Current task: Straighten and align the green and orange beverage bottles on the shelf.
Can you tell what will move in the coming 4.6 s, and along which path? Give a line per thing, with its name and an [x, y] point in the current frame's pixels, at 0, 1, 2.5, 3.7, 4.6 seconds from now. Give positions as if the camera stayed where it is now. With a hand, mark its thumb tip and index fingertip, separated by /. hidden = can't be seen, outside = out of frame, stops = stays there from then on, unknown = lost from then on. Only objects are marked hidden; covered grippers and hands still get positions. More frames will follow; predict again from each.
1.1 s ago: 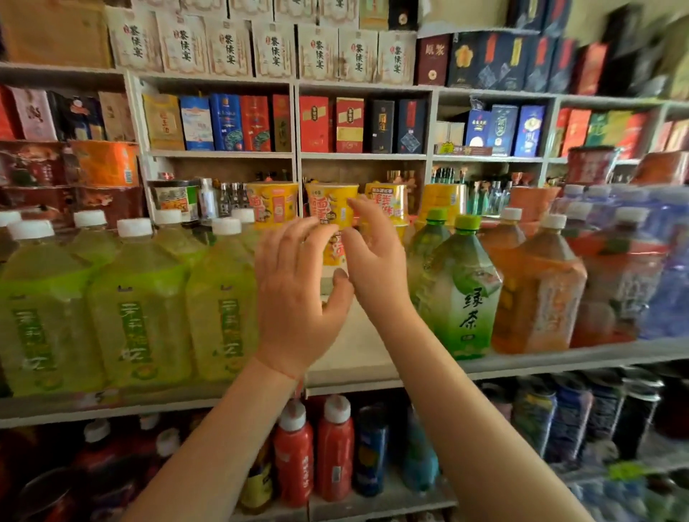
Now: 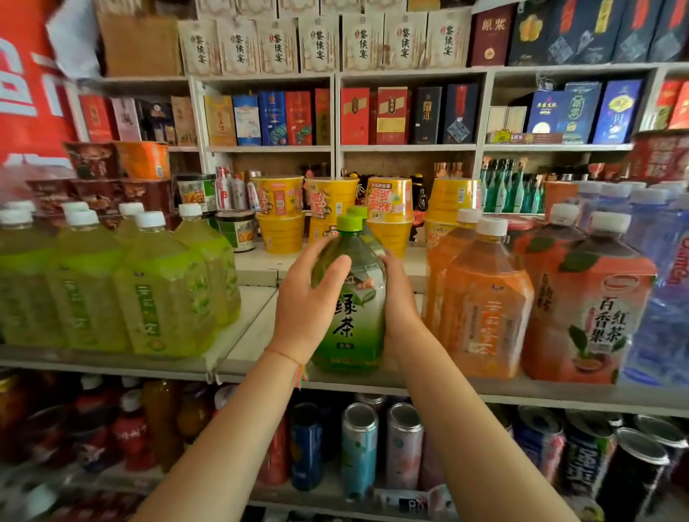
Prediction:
pair of green tea bottles with green caps: [351, 298] hidden [238, 293] stops
pair of orange tea bottles with white caps: [480, 301] [480, 301] [423, 302] [296, 293] [296, 293]
left hand: [347, 253]/[341, 232] [248, 252]/[240, 222] [400, 256]/[415, 256] [467, 283]/[443, 240] [596, 274]/[561, 264]
right hand: [372, 250]/[362, 252] [284, 254]/[275, 252] [458, 259]/[422, 274] [487, 239]/[498, 205] [612, 264]/[555, 277]

